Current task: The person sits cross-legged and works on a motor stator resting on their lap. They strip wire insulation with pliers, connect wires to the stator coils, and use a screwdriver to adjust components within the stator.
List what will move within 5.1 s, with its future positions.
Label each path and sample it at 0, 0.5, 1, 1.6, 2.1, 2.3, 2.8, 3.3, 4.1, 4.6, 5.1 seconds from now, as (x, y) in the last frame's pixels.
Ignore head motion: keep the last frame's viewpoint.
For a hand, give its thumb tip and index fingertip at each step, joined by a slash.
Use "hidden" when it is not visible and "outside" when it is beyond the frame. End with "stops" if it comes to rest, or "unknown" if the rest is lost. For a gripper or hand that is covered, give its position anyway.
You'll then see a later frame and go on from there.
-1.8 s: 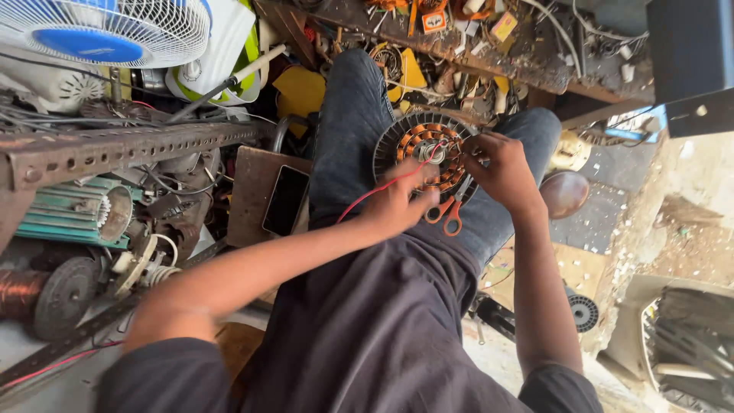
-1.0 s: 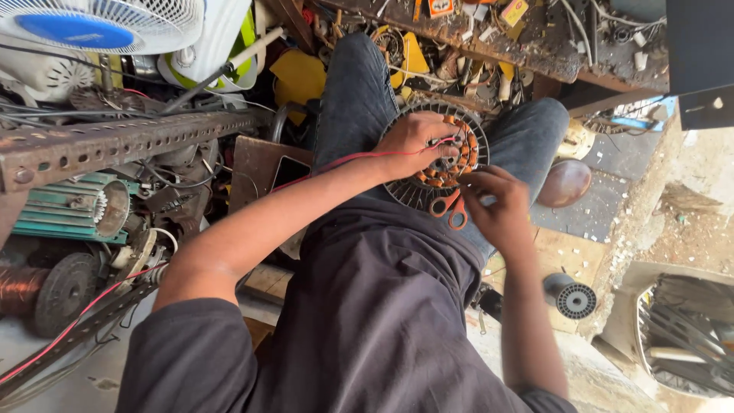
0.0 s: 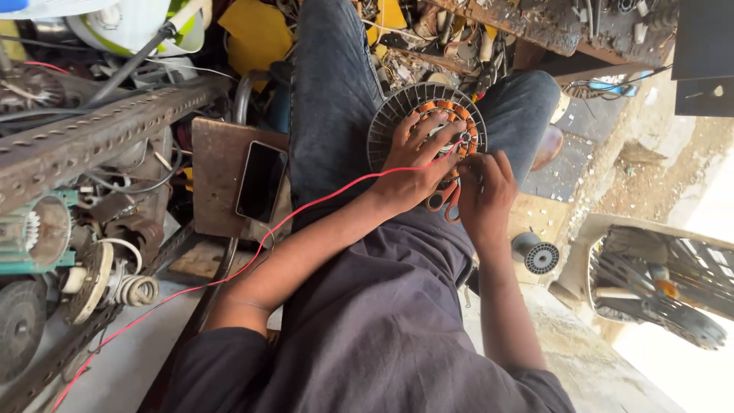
copper-wound motor stator: (443, 131) (442, 135) (445, 134) (449, 131) (451, 135) (454, 136) stops
long red wire: (271, 232) (278, 238) (279, 239) (281, 236) stops
right hand: (466, 166)/(466, 163) (482, 175)/(474, 182) (464, 180)/(468, 185) (471, 178)/(477, 179) (463, 172)/(469, 167) (463, 172)/(469, 169) (459, 173)/(467, 171) (459, 171)/(465, 170) (464, 170)/(471, 168) (484, 164)/(489, 168) (470, 171)/(477, 159)

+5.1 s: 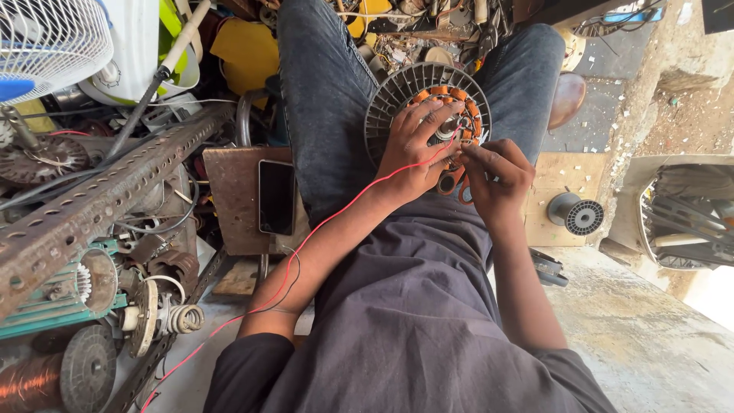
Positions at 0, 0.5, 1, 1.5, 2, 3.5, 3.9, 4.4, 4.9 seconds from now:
right hand: (464, 156)/(468, 143) (464, 155)/(467, 150) (463, 166)/(473, 145) (468, 161)/(477, 152) (461, 162)/(471, 151) (472, 174)/(478, 166) (452, 165)/(461, 153) (450, 165)/(453, 150) (450, 162)/(453, 153)

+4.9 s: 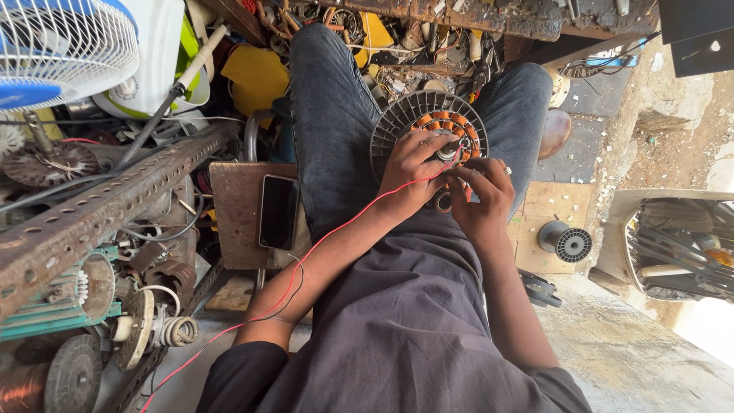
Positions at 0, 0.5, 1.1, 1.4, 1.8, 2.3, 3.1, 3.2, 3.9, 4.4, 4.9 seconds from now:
orange-handled scissors: (458, 193) (458, 193) (458, 193) (458, 193) (458, 193) (458, 193) (481, 207) (485, 211) (490, 188) (502, 228) (441, 252)
white insulation sleeve tube: hidden hidden outside outside outside (565, 298) (550, 381) outside (456, 255) (480, 244) (488, 258)
long red wire: (300, 262) (304, 261) (335, 229) (326, 267) stops
left hand: (448, 176)/(455, 155) (450, 175)/(456, 156) (456, 169)/(458, 154) (471, 218)/(467, 204) (485, 245)/(483, 231) (524, 288)/(539, 250) outside outside/(474, 404) (451, 222)/(445, 232) (465, 212)/(460, 219) (468, 221)/(456, 227)
right hand: (450, 177)/(453, 168) (460, 172)/(458, 162) (501, 170)/(504, 146) outside outside (525, 280)/(534, 275) (508, 220)/(512, 204) (516, 227)/(518, 209) (504, 206)/(514, 188) (507, 252)/(512, 224) (455, 281)/(451, 253)

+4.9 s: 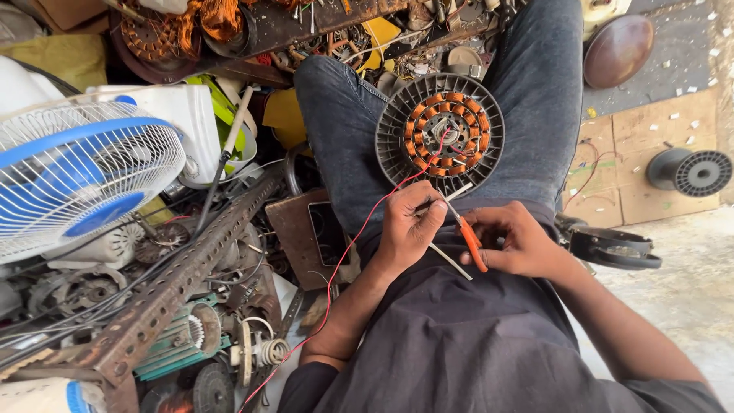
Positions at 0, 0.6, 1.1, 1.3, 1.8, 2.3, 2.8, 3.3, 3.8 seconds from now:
orange-handled scissors: (466, 231) (462, 230) (470, 228) (517, 207) (488, 214) (471, 217) (464, 220) stops
white insulation sleeve tube: (434, 239) (447, 241) (436, 236) (427, 230) (411, 222) (428, 222) (433, 219) (432, 211) (434, 218)
left hand: (445, 201)/(441, 209) (442, 201)/(438, 213) (430, 203)/(430, 216) (411, 192)/(411, 194) (401, 190)/(403, 193) (438, 196)/(441, 200) (437, 194)/(440, 202) (432, 191)/(438, 199) (435, 189)/(434, 203)
right hand: (463, 260)/(457, 233) (465, 258)/(460, 246) (475, 256)/(472, 246) (508, 238)/(511, 226) (487, 237)/(489, 215) (472, 241)/(472, 220) (458, 247)/(462, 223) (461, 249)/(460, 237) (455, 247)/(458, 235)

